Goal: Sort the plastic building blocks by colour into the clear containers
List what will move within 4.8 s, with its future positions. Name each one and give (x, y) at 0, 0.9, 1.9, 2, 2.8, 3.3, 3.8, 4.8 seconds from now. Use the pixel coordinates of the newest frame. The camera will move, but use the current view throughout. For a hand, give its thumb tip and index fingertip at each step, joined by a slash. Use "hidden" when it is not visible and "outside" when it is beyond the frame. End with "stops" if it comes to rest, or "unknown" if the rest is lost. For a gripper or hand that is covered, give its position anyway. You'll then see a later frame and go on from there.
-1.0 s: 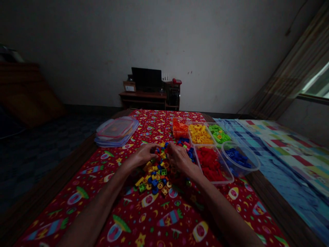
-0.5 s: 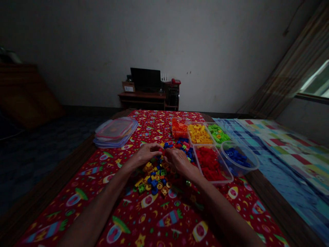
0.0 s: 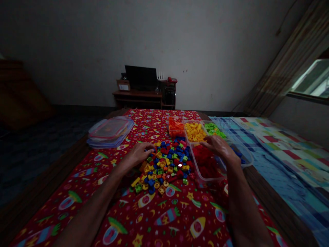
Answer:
red building block: hidden hidden (168, 150) (169, 148) (188, 143) hidden hidden hidden
left hand: (154, 150)/(156, 150) (161, 156)/(165, 148) (168, 153)/(169, 144) (167, 151)/(169, 145) (161, 155)/(164, 149) (163, 159)/(166, 154) (154, 159)/(159, 157) (159, 153)/(158, 153)

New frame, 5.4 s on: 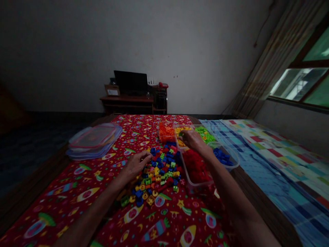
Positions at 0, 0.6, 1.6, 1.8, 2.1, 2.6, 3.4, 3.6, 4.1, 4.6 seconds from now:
left hand: (152, 156)/(151, 161) (152, 158)/(153, 162) (153, 160)/(153, 164) (153, 160)/(153, 164) (152, 161)/(153, 164) (153, 161)/(154, 164) (140, 207)/(138, 180) (152, 197)/(146, 173) (162, 160)/(157, 146) (147, 163)/(152, 158)
right hand: (180, 138)/(181, 136) (203, 134)/(206, 136) (207, 129)/(207, 129) unknown

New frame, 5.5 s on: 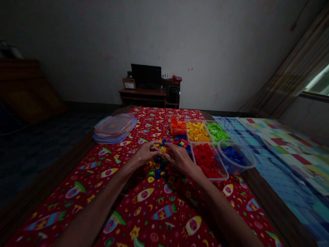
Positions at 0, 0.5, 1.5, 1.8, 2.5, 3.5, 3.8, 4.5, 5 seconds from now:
orange building block: hidden hidden hidden hidden hidden (170, 152) (186, 133) hidden hidden
left hand: (162, 153)/(163, 146) (161, 147)/(162, 147) (151, 153)/(154, 147) (152, 156)/(155, 149) (161, 151)/(164, 145) (157, 151)/(160, 148) (155, 148)/(158, 146) (148, 149)/(151, 145) (156, 151)/(160, 147)
right hand: (165, 156)/(163, 146) (187, 145)/(186, 140) (172, 153)/(168, 152) (166, 160)/(161, 160) (165, 159)/(163, 151) (169, 158)/(166, 151) (187, 137)/(184, 132) (176, 154)/(171, 152) (178, 156)/(174, 153)

